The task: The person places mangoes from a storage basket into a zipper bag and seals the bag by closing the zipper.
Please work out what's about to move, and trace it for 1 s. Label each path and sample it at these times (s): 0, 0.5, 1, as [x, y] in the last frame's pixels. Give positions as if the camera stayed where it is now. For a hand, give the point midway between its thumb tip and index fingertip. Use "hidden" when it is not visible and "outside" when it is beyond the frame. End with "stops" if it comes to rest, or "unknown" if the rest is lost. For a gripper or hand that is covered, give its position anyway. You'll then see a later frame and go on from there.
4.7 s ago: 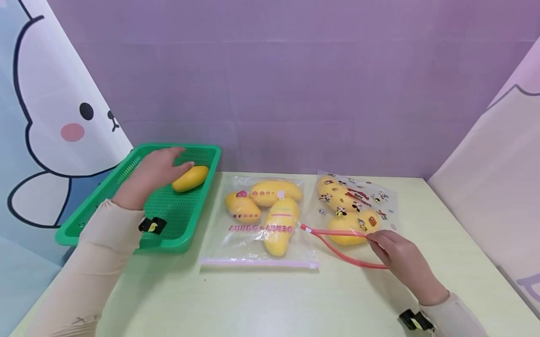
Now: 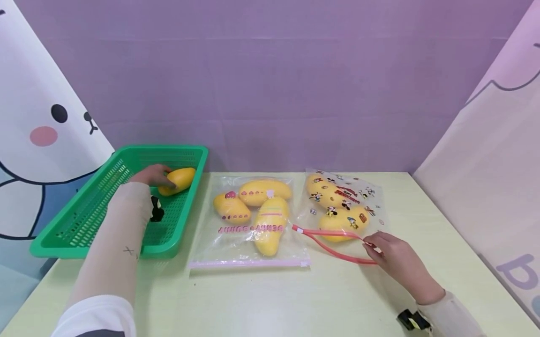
yellow mango: [177, 181] [174, 182] [166, 171]
left hand: [172, 179] [168, 180] [159, 170]

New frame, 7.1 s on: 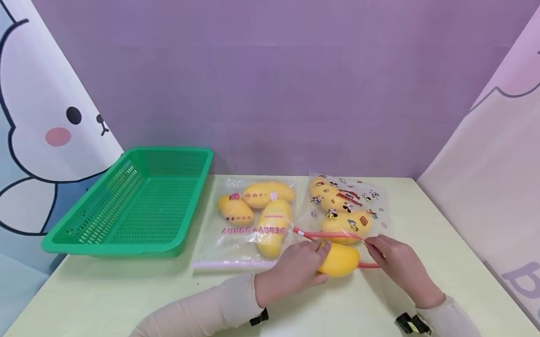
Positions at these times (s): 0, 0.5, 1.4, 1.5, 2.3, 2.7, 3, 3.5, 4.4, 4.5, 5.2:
yellow mango: [337, 259] [342, 260] [345, 254] [345, 253] [345, 251] [346, 250] [347, 249] [347, 246] [346, 243] [346, 242] [345, 235]
left hand: [328, 261] [333, 260] [342, 262] [342, 261] [341, 254] [343, 253] [344, 252] [344, 248] [345, 248] [346, 247] [345, 235]

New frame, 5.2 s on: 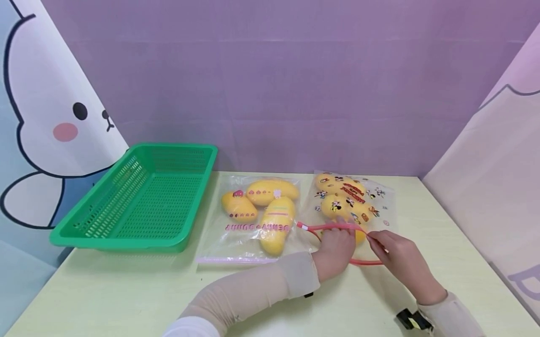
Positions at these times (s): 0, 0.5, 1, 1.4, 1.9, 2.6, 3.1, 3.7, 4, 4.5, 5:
left hand: [348, 232] [345, 231] [342, 234] [344, 245] [334, 257] [294, 225] [297, 224] [299, 229] [300, 231] [301, 233] [307, 239]

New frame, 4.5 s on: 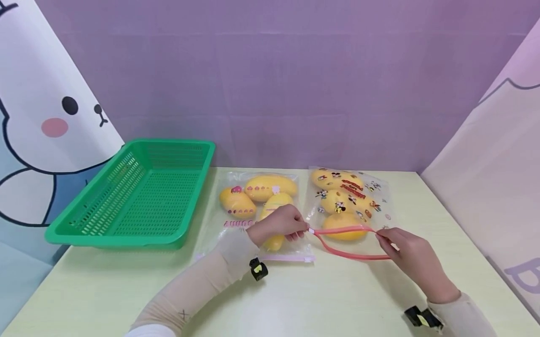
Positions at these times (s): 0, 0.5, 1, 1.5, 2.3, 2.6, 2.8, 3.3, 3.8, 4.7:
left hand: [305, 233] [312, 238] [312, 241] [320, 243] [320, 244] [319, 243] [319, 243] [317, 242] stops
right hand: [378, 239] [378, 237] [347, 237] [326, 243] [325, 244] [325, 243] [325, 243] [328, 243] [337, 243] [349, 242]

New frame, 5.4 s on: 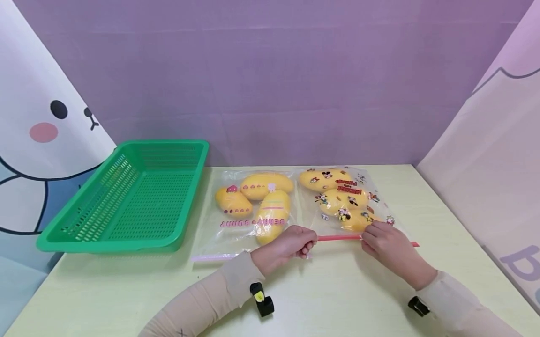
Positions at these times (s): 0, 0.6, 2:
right hand: [357, 240] [368, 240] [398, 240]

